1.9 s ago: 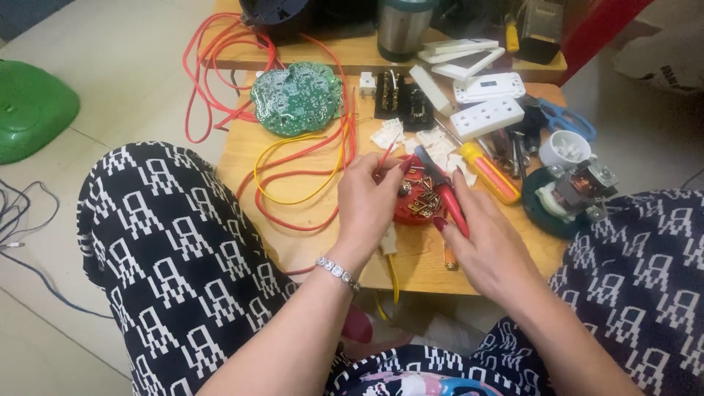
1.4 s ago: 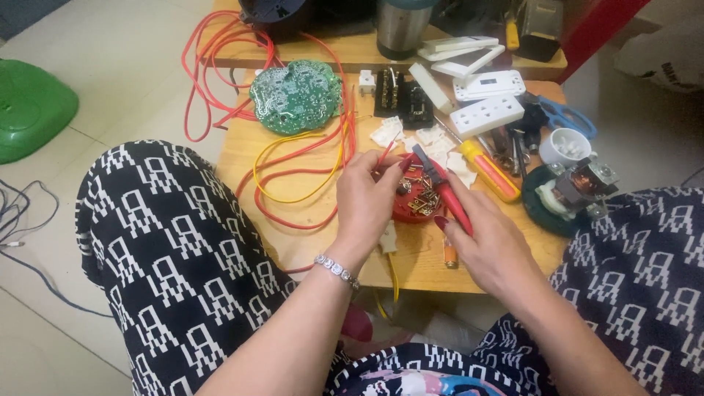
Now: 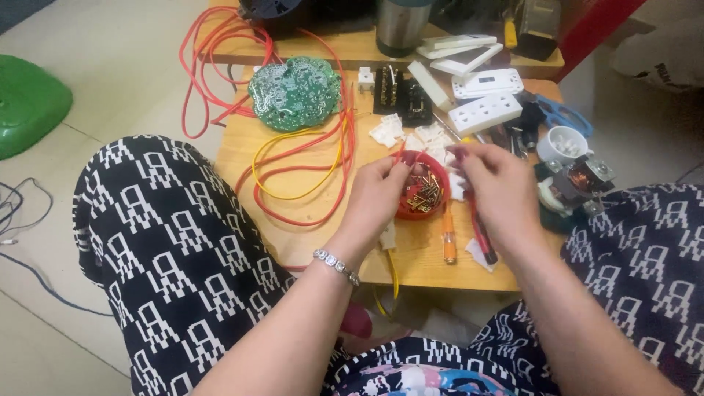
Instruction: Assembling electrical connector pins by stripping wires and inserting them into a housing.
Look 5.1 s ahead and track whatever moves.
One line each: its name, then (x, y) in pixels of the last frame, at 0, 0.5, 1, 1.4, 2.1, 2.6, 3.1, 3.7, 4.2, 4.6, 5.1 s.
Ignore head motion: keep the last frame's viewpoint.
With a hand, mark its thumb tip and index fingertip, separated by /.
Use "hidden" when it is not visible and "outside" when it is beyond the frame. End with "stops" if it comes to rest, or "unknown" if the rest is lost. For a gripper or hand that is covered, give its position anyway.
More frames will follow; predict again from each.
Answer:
red electrical wire: (398, 155) (406, 158) (408, 160) (409, 160) (423, 171) (426, 173) (428, 171) (431, 170) (417, 166) (403, 164) (415, 166)
left hand: (411, 166)/(423, 173) (411, 173)/(424, 180) (412, 173)/(422, 185) (414, 172)/(426, 184) (424, 174)/(430, 185) (428, 179)/(434, 189) (426, 177)/(433, 186) (427, 179)/(432, 188) (420, 184)/(423, 184) (421, 184)/(420, 182) (417, 176)/(415, 174)
right hand: (464, 160)/(455, 150) (429, 156)/(427, 150) (432, 158)/(425, 153) (424, 164)/(421, 149) (439, 162)/(438, 153) (440, 160)/(443, 154) (443, 156)/(438, 149) (450, 149)/(442, 152) (438, 159)/(436, 163) (434, 163)/(432, 166) (443, 159)/(438, 168)

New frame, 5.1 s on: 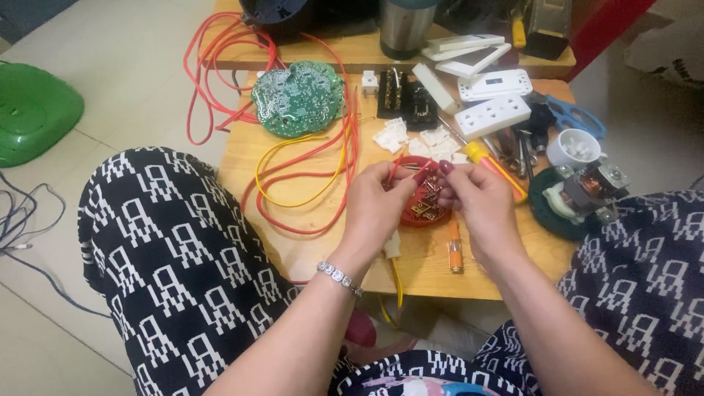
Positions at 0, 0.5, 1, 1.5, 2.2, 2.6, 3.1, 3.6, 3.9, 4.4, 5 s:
red electrical wire: (416, 173) (407, 168) (413, 166) (420, 172) (420, 168) (422, 167) (432, 167) (434, 176) (427, 169) (439, 171) (437, 171)
left hand: (417, 183)/(415, 181) (418, 186)/(418, 183) (416, 175)/(426, 169) (412, 182)/(421, 171) (412, 180)/(420, 166) (412, 180)/(421, 163) (420, 184)/(431, 168) (426, 190)/(436, 175) (414, 181)/(427, 165) (430, 184)/(437, 169) (431, 187)/(436, 172)
right hand: (444, 166)/(439, 175) (444, 161)/(435, 155) (444, 163)/(438, 157) (442, 175)/(433, 155) (445, 172)/(434, 162) (449, 171)/(436, 163) (455, 167)/(446, 159) (445, 175)/(442, 169) (480, 147)/(475, 139) (449, 148)/(443, 155) (445, 162)/(442, 163)

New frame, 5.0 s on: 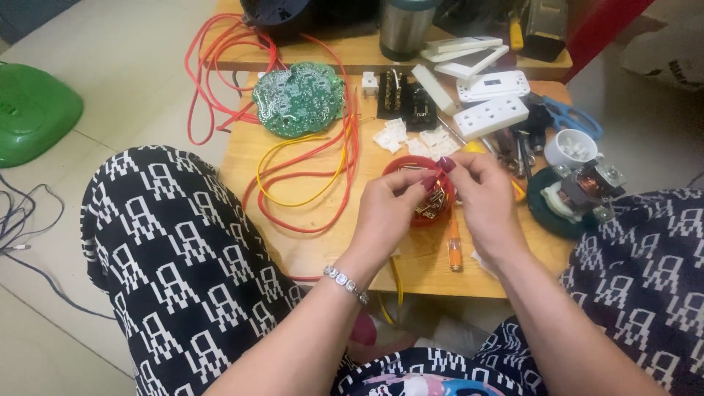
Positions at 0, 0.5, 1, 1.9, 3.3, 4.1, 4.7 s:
red and black pliers: (493, 260) (493, 260) (493, 260) (493, 260) (493, 260) (484, 215) (491, 193)
red electrical wire: (437, 173) (438, 174) (443, 172) (438, 173) (414, 170) (388, 158) (380, 151)
left hand: (431, 189)/(436, 173) (433, 185)/(438, 171) (434, 179)/(437, 169) (428, 187)/(433, 177) (416, 181)/(420, 174) (403, 171)/(407, 161) (394, 162)/(401, 169)
right hand: (445, 164)/(442, 165) (450, 162)/(441, 167) (459, 153)/(451, 148) (464, 146)/(445, 142) (441, 184)/(436, 179) (460, 231)/(497, 202) (488, 216)/(502, 214)

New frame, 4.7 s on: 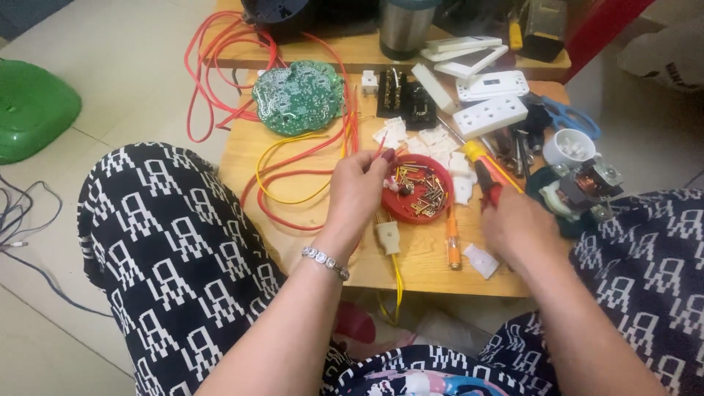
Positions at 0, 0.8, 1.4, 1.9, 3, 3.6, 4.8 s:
red and black pliers: (491, 191) (428, 212) (433, 213) (432, 214) (432, 211) (431, 213) (464, 202)
right hand: (487, 214)/(501, 212) (440, 208)/(416, 204) (445, 206)/(419, 202) (444, 204)/(420, 204) (441, 199)/(421, 201) (441, 203)/(420, 204) (464, 187)/(441, 189)

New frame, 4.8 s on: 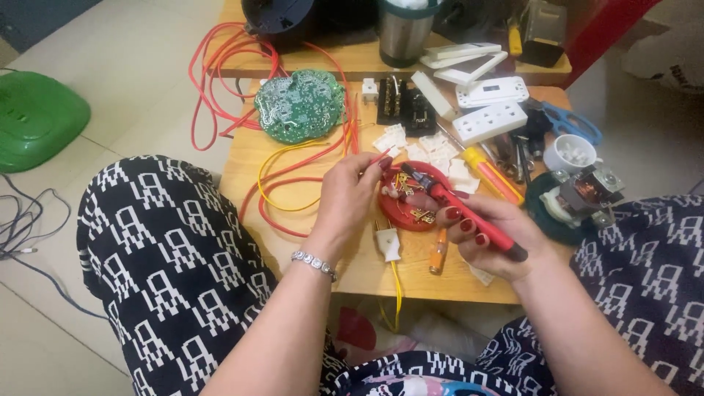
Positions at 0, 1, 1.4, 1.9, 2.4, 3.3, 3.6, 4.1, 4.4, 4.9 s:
red and black pliers: (462, 211) (488, 201) (476, 165) stops
red electrical wire: (380, 160) (371, 150) (379, 154) (406, 173) stops
orange tester screwdriver: (439, 249) (460, 259) stops
left hand: (385, 169)/(394, 169) (385, 162)/(390, 157) (398, 164)/(404, 163) (413, 184)/(418, 181) (415, 184)/(420, 184) (410, 187)/(414, 184) (415, 189)/(419, 187) (411, 186)/(413, 184) stops
right hand: (463, 195)/(440, 197) (478, 208)/(490, 174) (488, 182)/(492, 173) (440, 184)/(432, 170) (445, 190)/(436, 176) (440, 190)/(435, 178) (441, 189)/(435, 181) (447, 185)/(442, 179) (436, 187)/(425, 171) (430, 186)/(428, 172)

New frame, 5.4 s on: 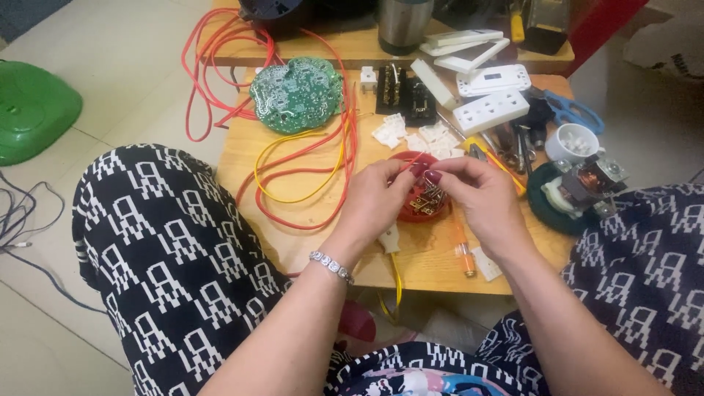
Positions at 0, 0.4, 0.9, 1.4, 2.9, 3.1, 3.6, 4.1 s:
left hand: (413, 176)/(421, 179) (412, 177)/(423, 185) (412, 178)/(417, 185) (410, 178)/(417, 181) (411, 178)/(414, 191) stops

